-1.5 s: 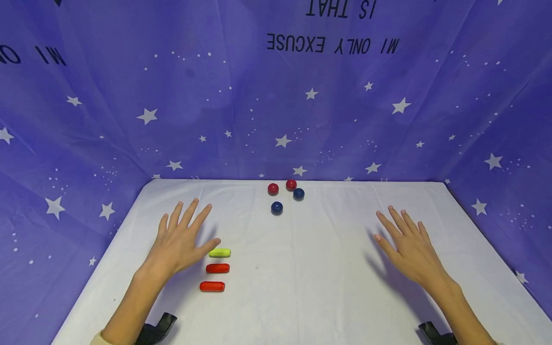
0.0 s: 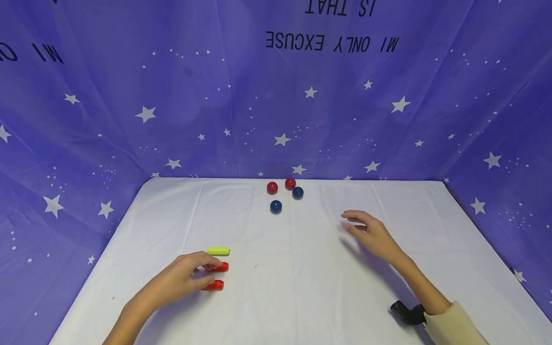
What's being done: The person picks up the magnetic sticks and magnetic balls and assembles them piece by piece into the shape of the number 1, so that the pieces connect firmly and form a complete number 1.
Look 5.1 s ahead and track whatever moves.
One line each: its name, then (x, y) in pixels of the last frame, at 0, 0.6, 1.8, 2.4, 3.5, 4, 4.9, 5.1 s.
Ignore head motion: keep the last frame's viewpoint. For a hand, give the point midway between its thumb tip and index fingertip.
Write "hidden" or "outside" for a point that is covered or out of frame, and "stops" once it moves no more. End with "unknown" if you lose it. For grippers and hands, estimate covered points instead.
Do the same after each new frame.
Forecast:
red magnetic stick: (212, 286) (212, 286) (212, 286) (211, 284) (220, 271) (231, 259) (263, 259) (271, 259)
left hand: (217, 274) (218, 281) (217, 282) (215, 286) (224, 275) (234, 263) (264, 261) (272, 261)
right hand: (343, 222) (324, 219) (306, 200) (301, 195) (296, 192) stops

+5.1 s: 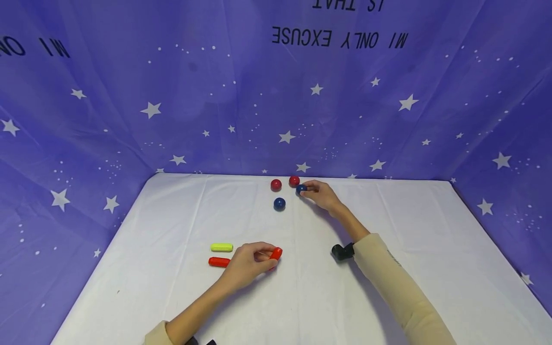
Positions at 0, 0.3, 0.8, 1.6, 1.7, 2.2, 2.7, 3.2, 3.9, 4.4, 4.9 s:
red magnetic stick: (274, 257) (280, 254) (290, 249) (302, 243) (303, 242) (309, 235) (312, 229) (314, 225) stops
blue magnetic ball: (301, 191) (302, 191) (304, 193) (306, 196) (307, 197) (311, 202) (313, 205) stops
left hand: (275, 259) (280, 254) (290, 247) (303, 242) (304, 241) (310, 234) (313, 228) (316, 224) stops
right hand: (301, 190) (301, 192) (303, 193) (305, 195) (306, 196) (310, 201) (312, 205) stops

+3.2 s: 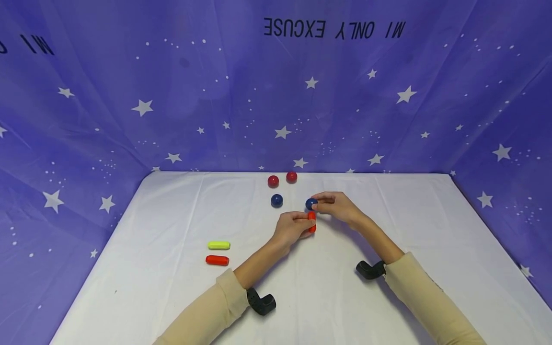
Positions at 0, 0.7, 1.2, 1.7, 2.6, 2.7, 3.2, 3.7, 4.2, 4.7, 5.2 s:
red magnetic stick: (311, 221) (314, 219) (314, 219) (315, 219) (318, 212) (318, 212) (318, 209) stops
blue magnetic ball: (311, 204) (313, 204) (313, 204) (313, 204) (316, 198) (316, 198) (317, 196) stops
left hand: (313, 220) (315, 217) (315, 218) (315, 217) (306, 225) (304, 226) (290, 233) (269, 240) (263, 235) (271, 215) (277, 199)
right hand: (311, 204) (314, 203) (313, 204) (313, 204) (317, 197) (317, 196) (317, 194) stops

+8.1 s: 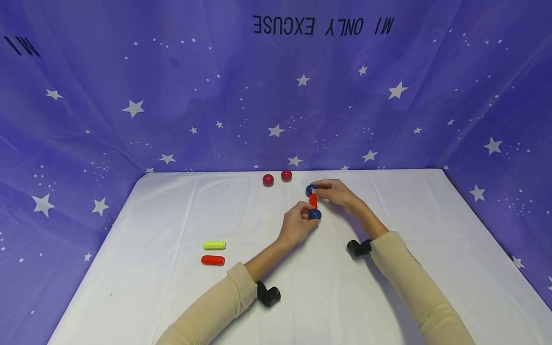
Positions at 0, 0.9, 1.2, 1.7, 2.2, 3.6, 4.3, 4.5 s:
left hand: (316, 216) (317, 217) (316, 217) (316, 217) (316, 217) (317, 217) (309, 217) (298, 220)
right hand: (311, 189) (311, 189) (311, 189) (311, 189) (311, 189) (318, 214) stops

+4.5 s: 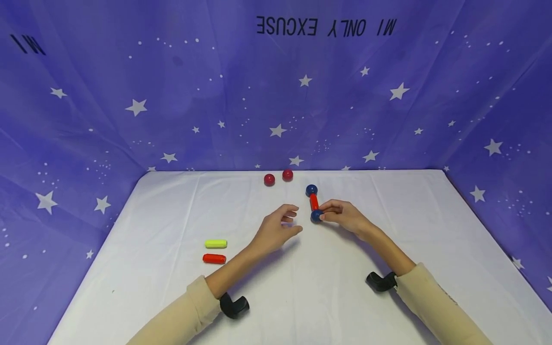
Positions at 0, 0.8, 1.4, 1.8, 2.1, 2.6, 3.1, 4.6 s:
red magnetic stick: (214, 259) (214, 259) (214, 259) (215, 259) (218, 257) (235, 249) (259, 242) (316, 236)
left hand: (299, 219) (235, 243) (213, 260) (214, 261) (218, 259) (234, 253) (258, 245) (316, 236)

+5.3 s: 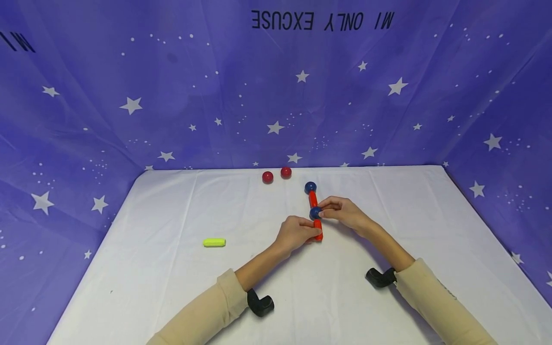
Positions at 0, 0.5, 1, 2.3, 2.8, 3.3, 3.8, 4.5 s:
left hand: (319, 231) (320, 231) (320, 230) (320, 229) (319, 229) (319, 230) (312, 224) (275, 182)

